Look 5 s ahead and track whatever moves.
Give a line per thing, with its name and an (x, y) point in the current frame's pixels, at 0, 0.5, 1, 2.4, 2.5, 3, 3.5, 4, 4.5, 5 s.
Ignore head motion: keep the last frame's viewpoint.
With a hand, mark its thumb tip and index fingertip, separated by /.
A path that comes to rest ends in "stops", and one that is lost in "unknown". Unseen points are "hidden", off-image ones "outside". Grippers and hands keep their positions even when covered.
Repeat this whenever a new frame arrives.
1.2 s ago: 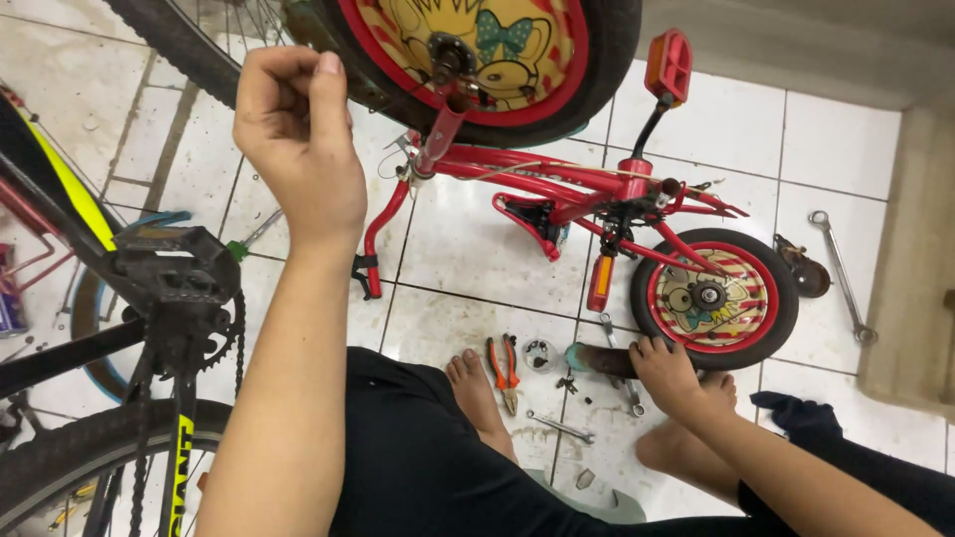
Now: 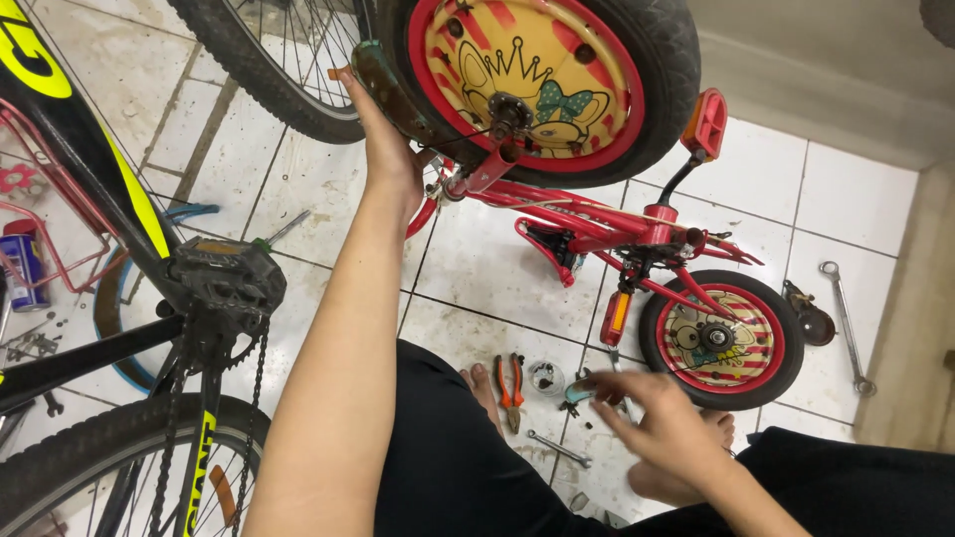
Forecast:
red children's bicycle: (555, 209) (566, 213) (560, 208) (570, 204) (572, 205) (576, 204) (573, 193) (569, 195) stops
left hand: (343, 84)/(373, 64) (360, 75)/(401, 53) (364, 87)/(392, 63) (357, 99)/(384, 79) (364, 97)/(392, 78) (386, 103)/(419, 77) (357, 117)/(405, 81) (360, 113)/(429, 99) (369, 121)/(432, 111) (362, 128)/(428, 115)
right hand: (597, 409)/(586, 389) (684, 280)/(679, 274) (607, 276)/(634, 261) (620, 244)/(633, 264) (627, 244)/(638, 266) (635, 255)/(638, 260) (641, 262)/(661, 249) (657, 270)/(677, 254) (650, 279)/(672, 262) (631, 250)/(652, 225)

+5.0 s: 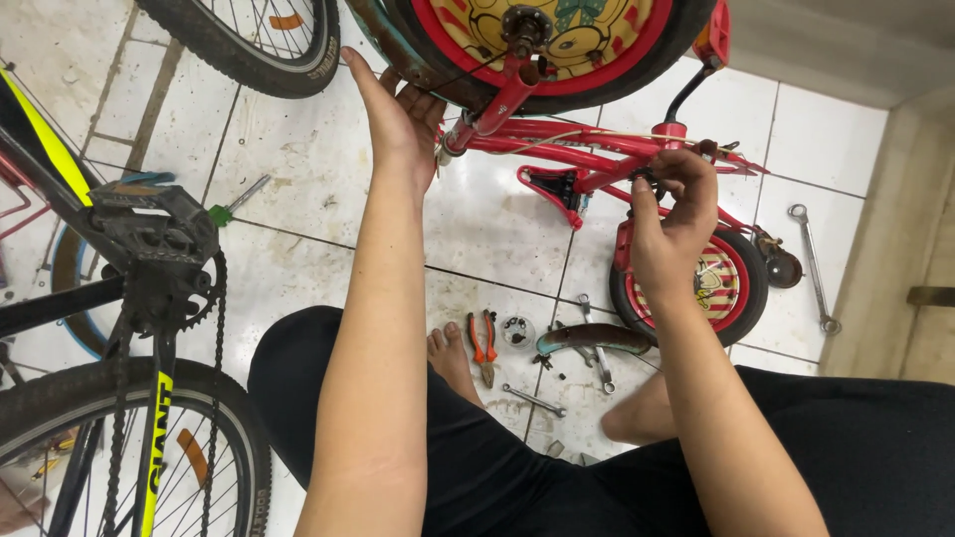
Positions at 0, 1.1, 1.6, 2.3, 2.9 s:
left hand: (344, 63)/(411, 53) (348, 57)/(417, 54) (367, 42)/(406, 25) (358, 33)/(408, 22) (359, 33)/(403, 19)
right hand: (639, 186)/(661, 156) (664, 200)/(684, 171) (552, 211)/(554, 162) (509, 181)/(526, 112) (520, 188)/(529, 114)

